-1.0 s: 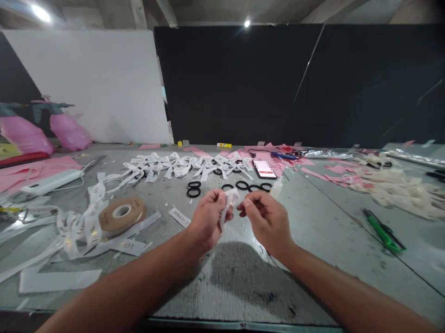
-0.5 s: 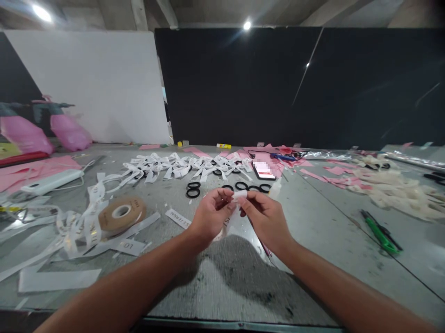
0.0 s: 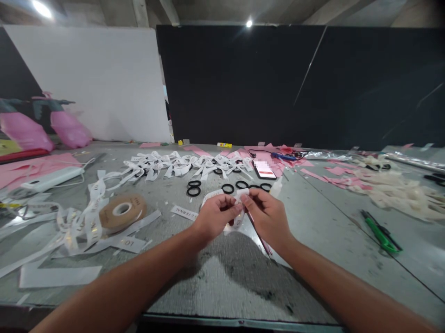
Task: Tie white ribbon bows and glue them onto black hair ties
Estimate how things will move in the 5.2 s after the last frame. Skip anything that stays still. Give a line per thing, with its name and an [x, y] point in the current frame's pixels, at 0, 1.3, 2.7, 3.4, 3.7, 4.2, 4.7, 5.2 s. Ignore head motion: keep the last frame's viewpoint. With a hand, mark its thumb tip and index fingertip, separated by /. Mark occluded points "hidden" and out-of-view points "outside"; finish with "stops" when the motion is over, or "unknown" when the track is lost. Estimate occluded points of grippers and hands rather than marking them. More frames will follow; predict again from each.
white ribbon with gold lettering: [240, 202] [227, 200] [239, 205] [246, 218] [246, 218] [240, 216] [231, 205] [234, 200]
left hand: [248, 205]/[238, 209] [212, 186]/[214, 169] [242, 213]/[247, 219] [247, 243]/[264, 220] [248, 237]/[261, 233] [246, 212]/[244, 221] [236, 194]/[236, 198] [234, 195]/[235, 197]
right hand: [243, 196]/[242, 199] [239, 213]/[241, 214] [243, 210]/[235, 190] [240, 212]/[232, 198] [247, 201]/[240, 200] [247, 199]/[241, 197] [238, 200]/[228, 198] [235, 201]/[234, 211]

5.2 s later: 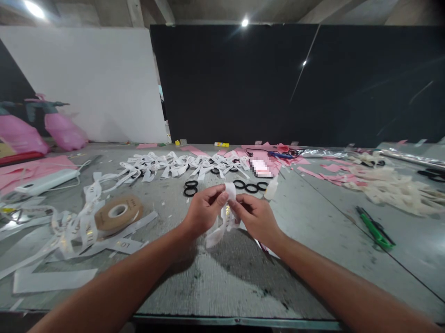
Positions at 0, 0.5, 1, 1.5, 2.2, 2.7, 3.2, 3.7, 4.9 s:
white ribbon with gold lettering: [229, 199] [231, 197] [228, 197] [231, 194] [236, 205] [240, 228] [232, 189] [233, 212] [227, 200]
left hand: [229, 194]/[230, 196] [234, 198]/[229, 206] [234, 197]/[225, 207] [235, 197]/[234, 201] [229, 213]/[220, 222] [237, 249]/[235, 245] [229, 192]/[222, 200] [229, 223]/[225, 231] [224, 207]/[227, 205]
right hand: [230, 200]/[230, 210] [234, 197]/[231, 204] [233, 198]/[231, 205] [234, 196]/[230, 201] [262, 198]/[251, 181] [249, 196]/[242, 173] [239, 193]/[232, 195] [236, 204]/[229, 203] [230, 203]/[230, 208]

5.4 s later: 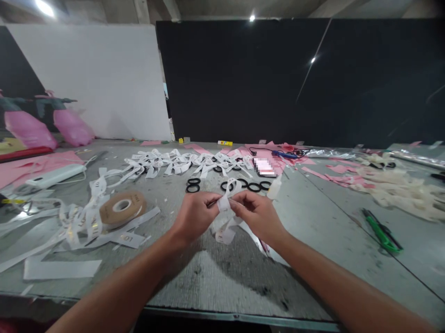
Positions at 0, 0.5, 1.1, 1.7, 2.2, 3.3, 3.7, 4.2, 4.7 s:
white ribbon with gold lettering: [227, 203] [229, 199] [231, 198] [229, 199] [225, 198] [226, 200] [231, 194] [228, 198] [232, 198]
left hand: [224, 203]/[222, 208] [223, 204]/[224, 209] [224, 204]/[226, 193] [220, 201]/[226, 195] [219, 200]/[218, 187] [214, 191]/[216, 187] [219, 202]/[224, 189] [226, 188]/[216, 204] [229, 191]/[229, 200]
right hand: [230, 202]/[230, 205] [227, 205]/[224, 207] [238, 193]/[237, 185] [235, 198]/[234, 189] [233, 204]/[233, 193] [237, 194]/[233, 205] [243, 189]/[240, 201] [236, 191]/[235, 200] [240, 188]/[234, 194]

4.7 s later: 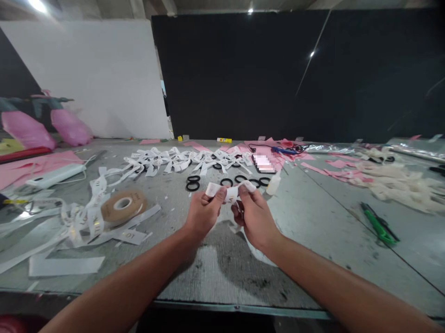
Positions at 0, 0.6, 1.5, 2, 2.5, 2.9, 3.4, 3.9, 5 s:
white ribbon with gold lettering: [231, 194] [231, 194] [225, 192] [216, 183] [227, 196] [234, 188] [228, 193] [227, 191] [217, 185]
left hand: [228, 187]/[228, 196] [223, 183]/[225, 189] [234, 194]/[228, 191] [222, 186]/[215, 181] [233, 209]/[229, 185] [233, 198]/[234, 195] [223, 182]/[226, 189] [226, 186]/[226, 185] [219, 184]/[214, 181]
right hand: [239, 184]/[233, 191] [245, 185]/[242, 196] [235, 190]/[236, 191] [234, 194]/[232, 189] [227, 195]/[225, 196] [236, 185]/[236, 193] [238, 186]/[229, 189] [239, 186]/[232, 191] [225, 199]/[228, 208]

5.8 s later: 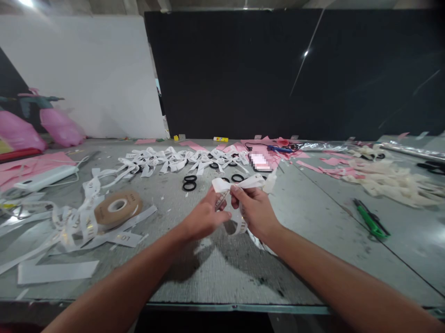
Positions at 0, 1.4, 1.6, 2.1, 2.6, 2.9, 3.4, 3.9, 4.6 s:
white ribbon with gold lettering: [232, 188] [224, 189] [222, 190] [228, 200] [234, 195] [228, 193] [232, 204] [199, 239] [199, 239]
left hand: [230, 214]/[231, 193] [223, 184]/[223, 194] [228, 189]/[220, 205] [234, 207]/[229, 209] [239, 203]/[234, 208] [234, 195]/[233, 204] [242, 213]/[233, 224] [191, 237]/[183, 227] [189, 193]/[191, 189]
right hand: [231, 186]/[233, 197] [225, 192]/[226, 193] [223, 194]/[223, 194] [227, 196]/[226, 192] [232, 184]/[236, 188] [226, 190]/[226, 195] [229, 189]/[234, 195] [224, 198]/[226, 187] [217, 218]/[213, 212]

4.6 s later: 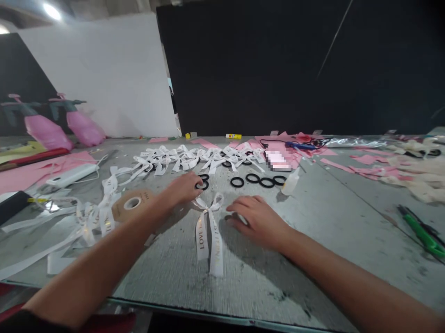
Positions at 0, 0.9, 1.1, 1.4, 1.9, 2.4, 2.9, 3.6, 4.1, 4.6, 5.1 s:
black hair tie: [202, 185] [242, 203] [241, 217] stops
small white glue bottle: [290, 183] [288, 178] [287, 177] [263, 181] [264, 187] [241, 199] [239, 195] [238, 197] [236, 195] [234, 192] [236, 191]
left hand: [201, 192]/[203, 189] [232, 209]/[232, 214] [240, 227]/[243, 226] [237, 226]/[239, 222] [235, 217]/[239, 215] [242, 211]/[237, 203] [240, 205]/[244, 198] [238, 207]/[235, 191] [241, 209]/[232, 188] [239, 206]/[234, 189] [241, 205]/[237, 192]
right hand: [231, 220]/[227, 213] [282, 178]/[297, 165] [278, 183]/[285, 183] [264, 185]/[263, 173] [254, 194]/[257, 184] [237, 211]/[239, 196] [239, 201]/[238, 192] [244, 195]/[236, 184] [236, 202]/[234, 192] [246, 199]/[231, 192] [238, 202]/[233, 194]

